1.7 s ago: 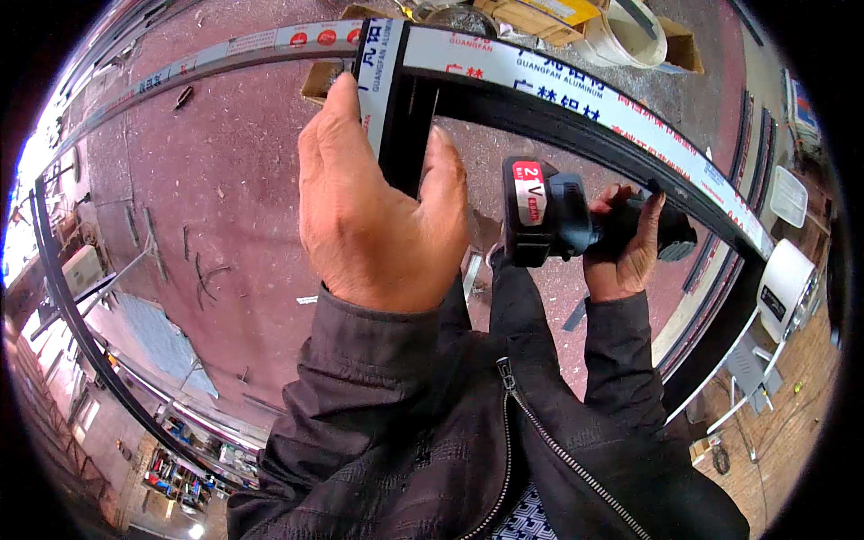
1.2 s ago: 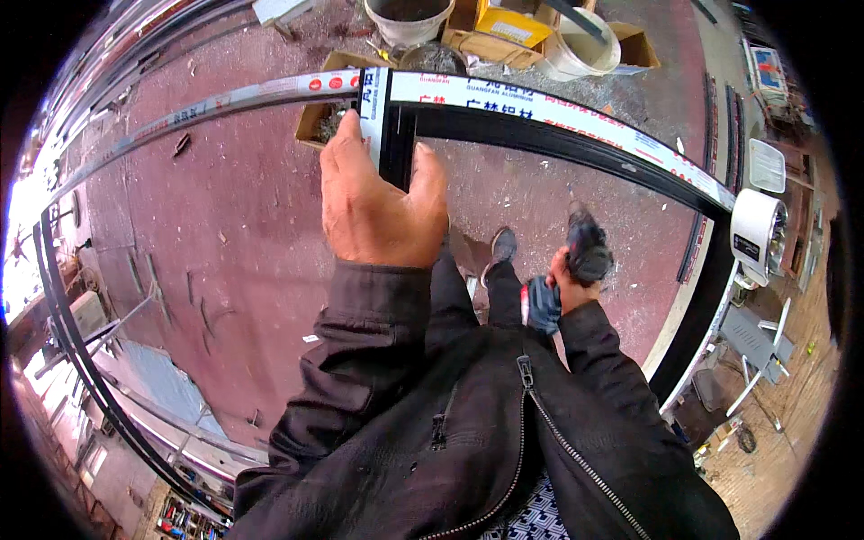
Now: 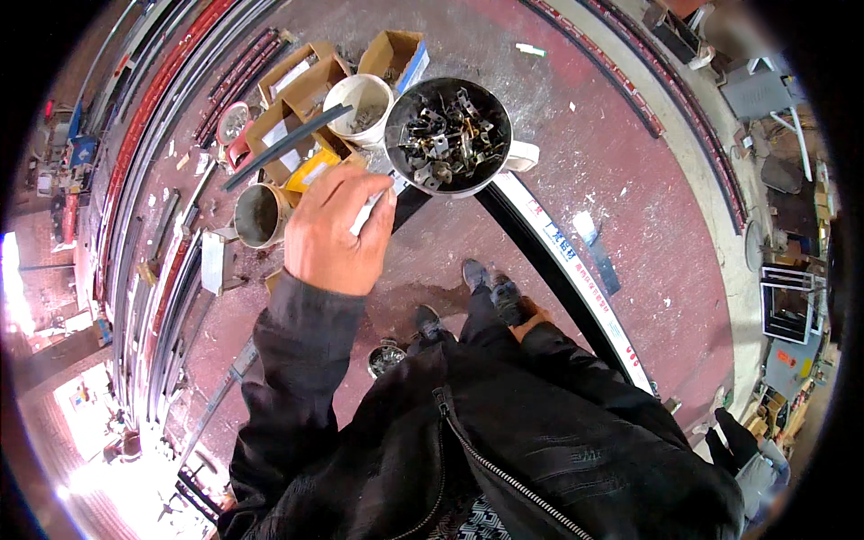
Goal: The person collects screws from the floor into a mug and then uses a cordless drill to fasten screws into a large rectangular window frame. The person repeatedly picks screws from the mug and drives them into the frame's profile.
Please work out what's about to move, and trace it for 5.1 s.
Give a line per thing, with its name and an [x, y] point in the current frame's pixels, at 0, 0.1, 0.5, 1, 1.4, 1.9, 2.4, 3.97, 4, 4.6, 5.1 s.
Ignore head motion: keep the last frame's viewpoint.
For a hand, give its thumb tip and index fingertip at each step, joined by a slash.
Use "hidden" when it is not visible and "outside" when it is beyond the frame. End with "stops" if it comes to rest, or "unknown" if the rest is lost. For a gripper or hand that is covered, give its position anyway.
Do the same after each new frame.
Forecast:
cordless drill: [509, 300] [513, 302] [521, 306] [519, 308] [522, 311] [519, 313] stops
left hand: [383, 200]/[381, 187] [396, 179]/[392, 162] [428, 151]/[403, 128] [424, 170]/[424, 157] [409, 152]/[404, 129] [419, 165]/[424, 149] [440, 176]/[415, 139] [444, 162]/[424, 121] [444, 161]/[425, 120] [422, 148]/[436, 106] [447, 157]/[460, 118]
right hand: [508, 322]/[520, 300] [509, 322]/[519, 304] [513, 323]/[525, 306] [513, 323]/[524, 306] [515, 325]/[525, 309] [515, 326]/[525, 310] [516, 327]/[527, 311] [517, 328]/[528, 311] [517, 329]/[527, 311] [513, 327]/[519, 312] [517, 333]/[524, 317]

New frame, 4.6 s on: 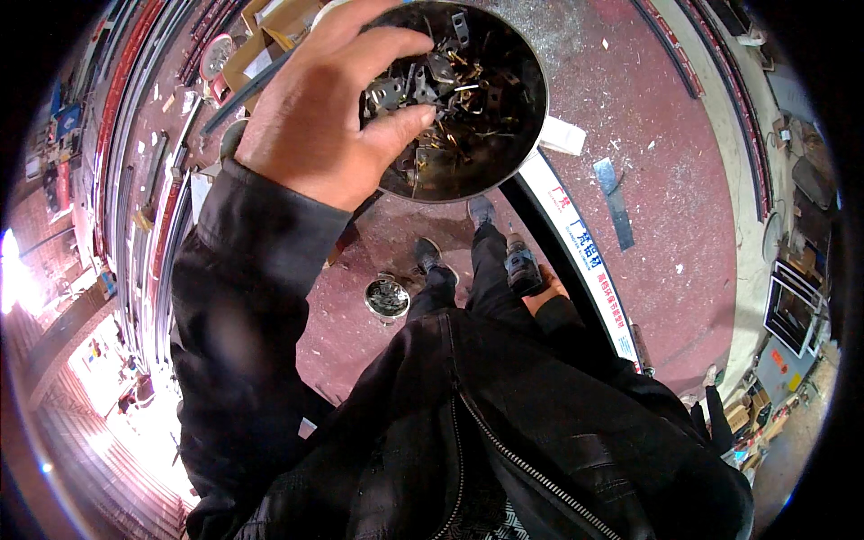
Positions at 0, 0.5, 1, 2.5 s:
left hand: [406, 107]/[427, 45] [441, 128]/[464, 70] [449, 140]/[443, 132] [468, 123]/[467, 111]

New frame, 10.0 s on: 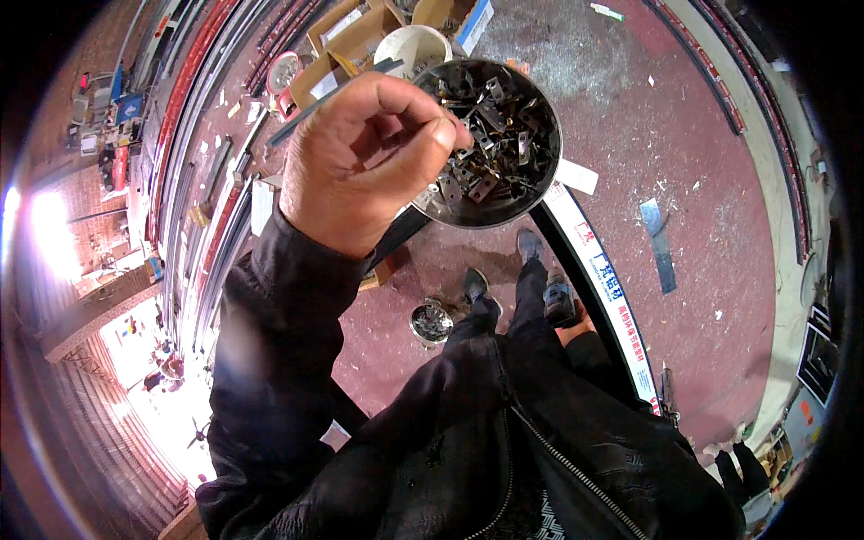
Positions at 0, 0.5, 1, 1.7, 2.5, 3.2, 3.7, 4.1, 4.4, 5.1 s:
cordless drill: hidden [564, 300] [557, 301] [536, 311] [487, 389] [472, 384] [449, 399] [458, 399] [442, 386] [427, 360]
small metal screw: hidden [470, 120] [469, 133] [356, 307] [315, 380] [320, 390] [337, 392] [342, 388] [311, 362] [345, 282]
left hand: [443, 137]/[439, 126] [468, 146]/[453, 121] [462, 157]/[466, 124] [389, 307]/[388, 293] [304, 380]/[313, 376] [307, 391]/[318, 384] [325, 392]/[335, 386] [330, 386]/[342, 380] [308, 373]/[317, 359] [291, 335]/[269, 334]

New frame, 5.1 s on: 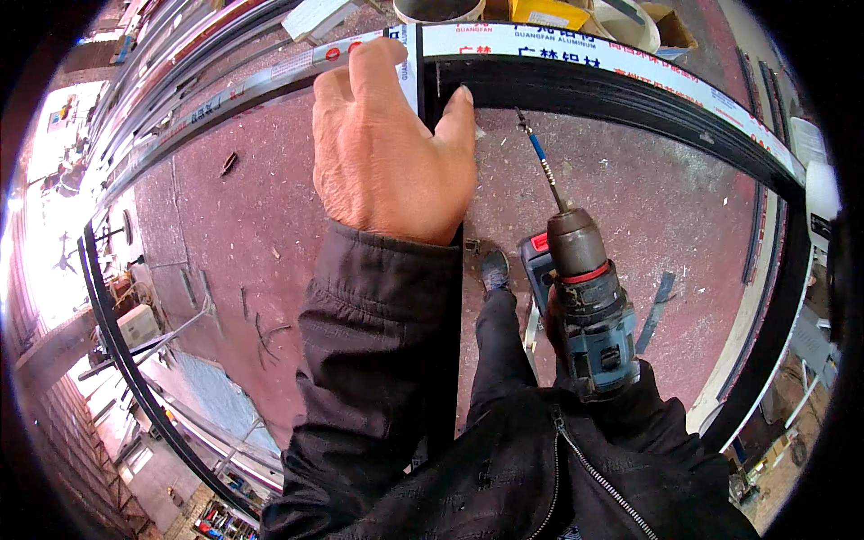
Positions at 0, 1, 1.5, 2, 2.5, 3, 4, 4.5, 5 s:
cordless drill: [586, 304] [542, 271] [538, 265] [537, 266] [532, 268] [529, 267] [524, 271] stops
small metal screw: [520, 116] [467, 77] stops
left hand: [451, 96]/[394, 53] [428, 91]/[389, 56] [426, 93]/[390, 57] [421, 93]/[387, 55] stops
right hand: [552, 307]/[557, 280] [507, 296]/[513, 245] [507, 289]/[508, 238] [503, 298]/[509, 236] [503, 297]/[501, 237] [507, 273]/[495, 236] [502, 267]/[483, 247] [509, 256]/[486, 241] [502, 251]/[481, 234]

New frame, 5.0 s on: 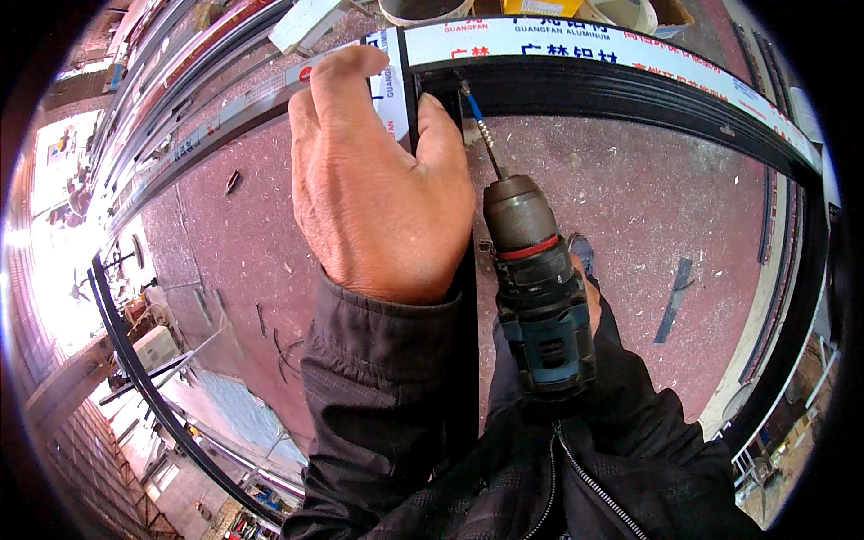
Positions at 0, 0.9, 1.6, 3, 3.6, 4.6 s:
cordless drill: [539, 289] [521, 294] [511, 294] [501, 294] stops
left hand: [410, 103]/[375, 65] [425, 80]/[427, 9] [444, 78]/[456, 17] [425, 77]/[442, 14] [422, 76]/[439, 14] unknown
right hand: [519, 270]/[496, 252] [501, 280]/[475, 281] [498, 290]/[490, 257] [511, 304]/[514, 272] [513, 295]/[523, 262] [515, 293]/[524, 260]

